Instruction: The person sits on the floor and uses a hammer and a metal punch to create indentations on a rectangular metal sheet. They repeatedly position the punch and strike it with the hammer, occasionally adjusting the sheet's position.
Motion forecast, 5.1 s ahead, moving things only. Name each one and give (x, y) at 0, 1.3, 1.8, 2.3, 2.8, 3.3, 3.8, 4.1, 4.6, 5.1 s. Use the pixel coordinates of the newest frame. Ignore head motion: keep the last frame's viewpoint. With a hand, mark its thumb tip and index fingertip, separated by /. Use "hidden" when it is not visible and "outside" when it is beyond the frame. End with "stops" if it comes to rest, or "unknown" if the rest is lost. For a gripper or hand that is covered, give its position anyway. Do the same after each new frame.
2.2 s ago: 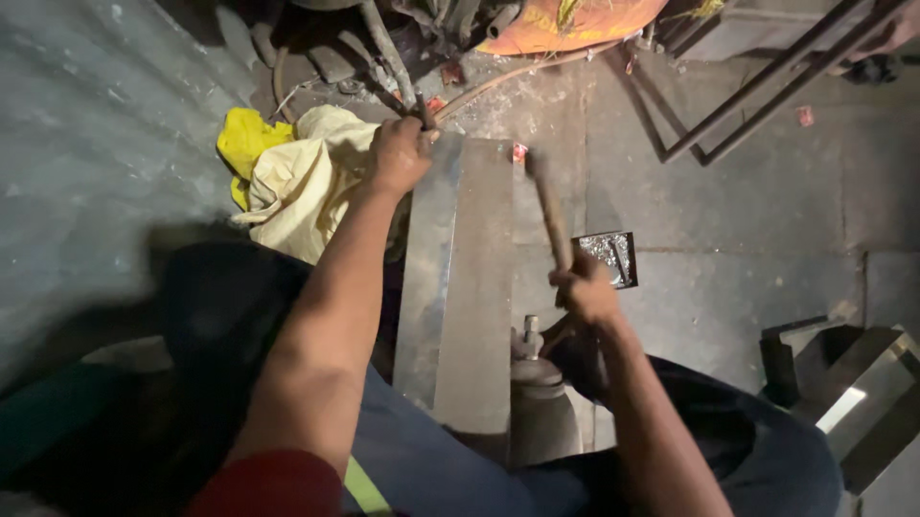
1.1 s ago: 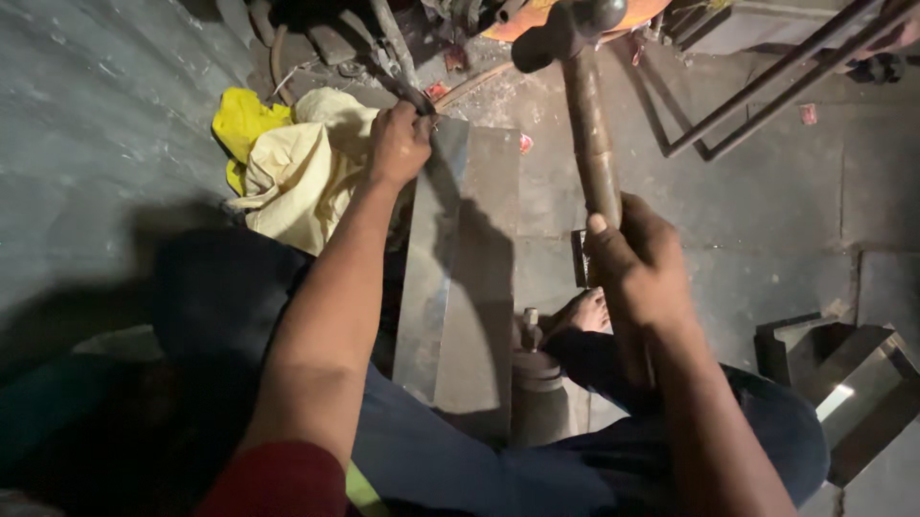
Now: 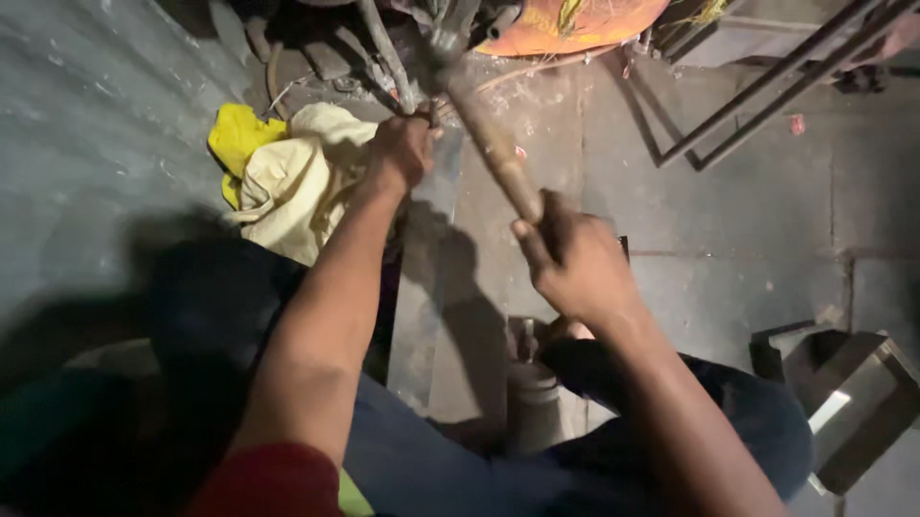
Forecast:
wooden-handled ball-peen hammer: (510, 175) (563, 248) (555, 255) stops
thin metal punch: (430, 116) hidden (412, 142) (417, 159) (414, 134) (407, 150) (416, 172) (424, 169) stops
long rectangular metal sheet: (424, 273) (481, 226) (498, 174) (487, 171) (486, 193) (468, 246) (465, 229) (462, 224) (468, 222) (471, 225)
left hand: (429, 128)/(430, 118) (433, 174)/(418, 178) (432, 172)/(415, 166) (439, 176)/(422, 170) (461, 176)/(420, 165) (456, 196)/(413, 182) (467, 208)/(421, 200) stops
right hand: (519, 220)/(540, 195) (549, 271)/(560, 268) (601, 252)/(602, 247) (604, 248)/(607, 249) (621, 193)/(621, 192) (467, 139)/(463, 133) (440, 147)/(430, 136) (446, 150)/(438, 144) stops

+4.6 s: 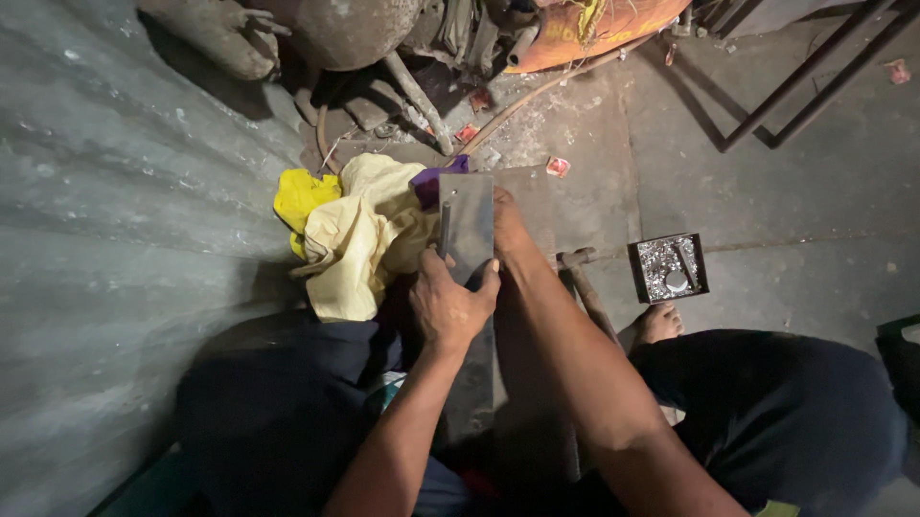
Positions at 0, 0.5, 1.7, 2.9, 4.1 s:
wooden-handled ball-peen hammer: (594, 304) (594, 304) (594, 304) (594, 304) (545, 225)
thin metal punch: (444, 233) (447, 236) (441, 220) (425, 235) (411, 225)
left hand: (493, 265)/(447, 260) (495, 266)/(448, 261) (485, 255)/(444, 249) (468, 249)/(440, 267) (456, 234)/(435, 252)
right hand: (471, 201)/(462, 198) (471, 203)/(463, 201) (458, 192)/(484, 166) (461, 192)/(483, 159) (544, 239)/(556, 237)

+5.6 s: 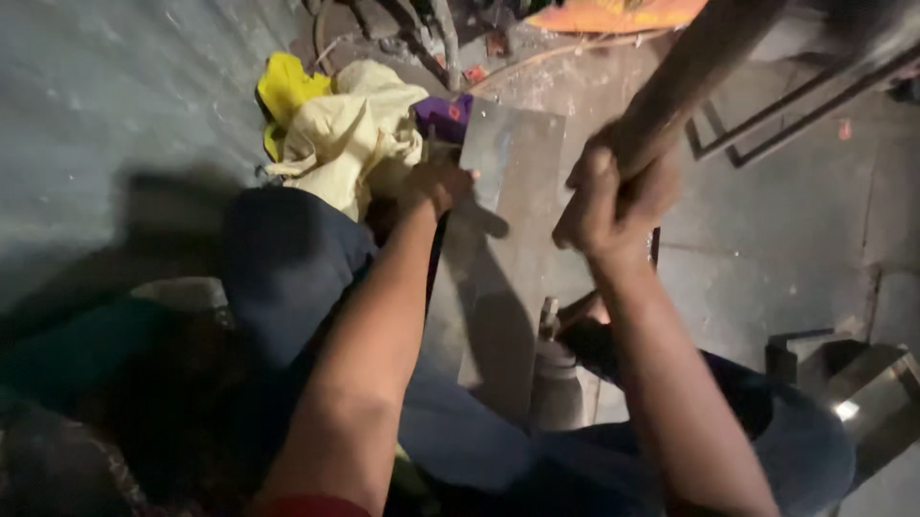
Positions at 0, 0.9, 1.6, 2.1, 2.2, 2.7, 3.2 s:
wooden-handled ball-peen hammer: (668, 103) (591, 339) outside outside outside outside hidden
thin metal punch: (430, 145) (460, 168) (419, 62) hidden hidden hidden hidden
long rectangular metal sheet: (463, 244) (466, 244) (438, 93) (537, 81) (560, 85) (644, 199) (593, 264)
left hand: (473, 168)/(454, 168) (498, 224)/(449, 192) (463, 137)/(405, 107) (547, 129)/(573, 74) (556, 160)/(601, 124) (599, 253)/(660, 258) (584, 277)/(623, 264)
right hand: (591, 159)/(601, 154) (575, 308)/(591, 295) (679, 233)/(692, 221) (823, 289)/outside (742, 286)/(910, 237) (604, 331)/(669, 279) (548, 333)/(598, 307)

